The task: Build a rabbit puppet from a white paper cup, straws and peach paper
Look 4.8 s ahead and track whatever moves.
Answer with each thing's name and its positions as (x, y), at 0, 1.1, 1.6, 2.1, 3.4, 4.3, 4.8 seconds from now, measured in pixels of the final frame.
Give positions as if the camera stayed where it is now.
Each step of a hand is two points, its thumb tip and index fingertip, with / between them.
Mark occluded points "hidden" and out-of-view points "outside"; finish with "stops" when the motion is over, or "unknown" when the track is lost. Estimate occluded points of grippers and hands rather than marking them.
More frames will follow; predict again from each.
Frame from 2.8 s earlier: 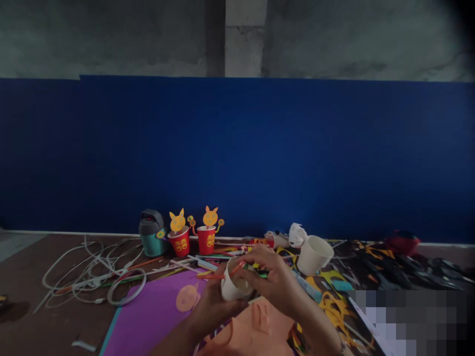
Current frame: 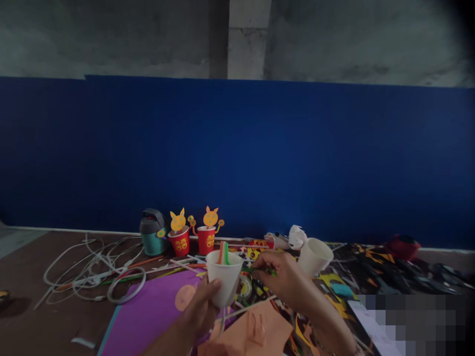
white paper cup with orange and green straws: (224, 277) (237, 295) (234, 284) (234, 285) (224, 284) (235, 285) (228, 282)
left hand: (222, 279)/(228, 262) (241, 320)/(248, 307) unknown
right hand: (256, 271)/(255, 275) (241, 274)/(238, 280) (232, 291)/(218, 286) (243, 273)/(233, 256) (243, 257)/(236, 265) (252, 279)/(249, 282) (256, 251)/(251, 245)

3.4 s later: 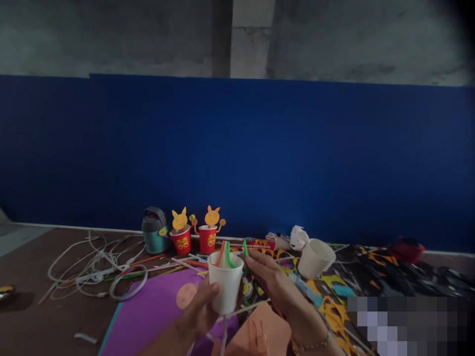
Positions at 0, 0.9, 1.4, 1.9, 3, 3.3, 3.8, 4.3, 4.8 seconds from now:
white paper cup with orange and green straws: (226, 283) (237, 284) (229, 281) hidden (231, 283) (229, 281) (241, 265) (241, 264) (247, 268)
left hand: (220, 284)/(234, 264) (248, 300)/(235, 269) (238, 323)/(230, 287) unknown
right hand: (244, 257)/(237, 264) (253, 279)/(250, 282) (258, 251)/(253, 244) (241, 267)/(244, 275) (247, 254)/(246, 261) (249, 259)/(245, 252) (241, 270)/(243, 243) (242, 281)/(241, 246) (243, 275)/(242, 247)

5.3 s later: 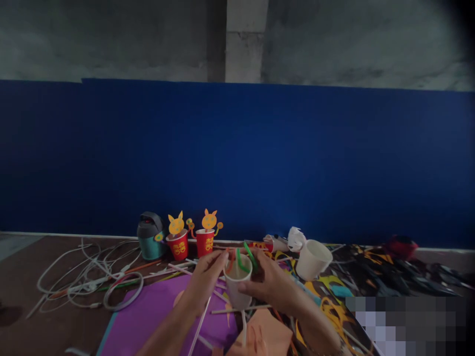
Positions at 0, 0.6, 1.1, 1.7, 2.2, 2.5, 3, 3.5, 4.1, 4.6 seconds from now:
white paper cup with orange and green straws: (240, 280) (238, 291) (238, 292) (238, 277) (243, 278) (246, 294) (243, 278) (233, 276) (232, 273) (233, 271)
left hand: (231, 252)/(238, 251) (238, 262)/(243, 257) (234, 258)/(236, 255) (221, 250)/(223, 234) (221, 248)/(226, 252) (237, 268)/(240, 278) (230, 258)/(238, 245) (236, 273)/(229, 238) (233, 264)/(233, 241) (237, 268)/(234, 243)
right hand: (238, 281)/(237, 254) (242, 272)/(233, 251) (234, 299)/(229, 260) (237, 277)/(233, 254) (243, 279)/(236, 253) (245, 301)/(238, 274) (242, 280)/(238, 250) (255, 251)/(251, 254) (258, 246)/(251, 245) unknown

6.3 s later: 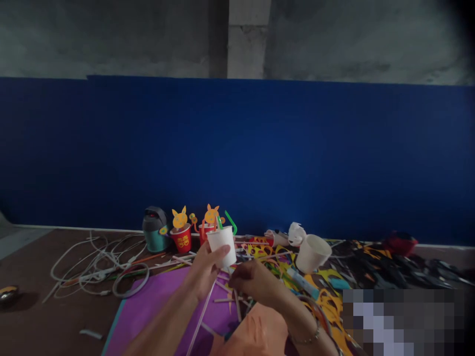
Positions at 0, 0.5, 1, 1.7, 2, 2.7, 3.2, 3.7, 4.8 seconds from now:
white paper cup with orange and green straws: (223, 246) (213, 239) (209, 237) (220, 248) (222, 249) (222, 249) (239, 271) (240, 273) (236, 259)
black scissors: hidden hidden hidden (238, 281) (240, 282) (246, 307) stops
left hand: (229, 245)/(229, 235) (218, 235)/(218, 225) (215, 234)/(216, 225) (228, 248)/(226, 234) (229, 250)/(227, 233) (230, 254)/(228, 234) (245, 286)/(245, 254) (245, 285)/(247, 261) (235, 250)/(237, 242)
right hand: (230, 285)/(228, 292) (273, 269)/(271, 274) (264, 271)/(256, 267) (246, 293)/(234, 280) (245, 296)/(239, 287) (254, 322)/(247, 289) (242, 245)/(244, 248) (246, 243)/(246, 248) (248, 242)/(250, 246)

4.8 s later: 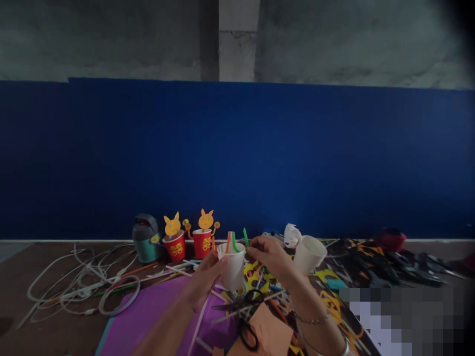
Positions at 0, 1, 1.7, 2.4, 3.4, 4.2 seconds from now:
white paper cup with orange and green straws: (232, 267) (228, 282) (232, 275) (220, 249) (210, 232) (162, 309)
left hand: (230, 257)/(232, 248) (224, 251)/(226, 253) (219, 247)/(224, 250) (218, 246)/(216, 235) (207, 231)/(203, 219) (164, 298)/(160, 277)
right hand: (243, 247)/(246, 251) (226, 276)/(224, 254) unknown

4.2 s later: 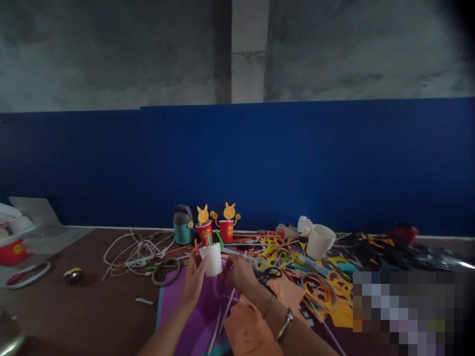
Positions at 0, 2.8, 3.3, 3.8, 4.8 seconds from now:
white paper cup with orange and green straws: (212, 259) (244, 293) stops
round peach paper rabbit face: hidden (226, 253) (230, 264) stops
small strip of clear adhesive tape: hidden hidden (283, 238) (260, 235) (255, 239)
left hand: (210, 256)/(204, 245) (222, 252)/(218, 249) (227, 246)/(227, 243) (258, 246)/(262, 234) (251, 238)/(252, 239)

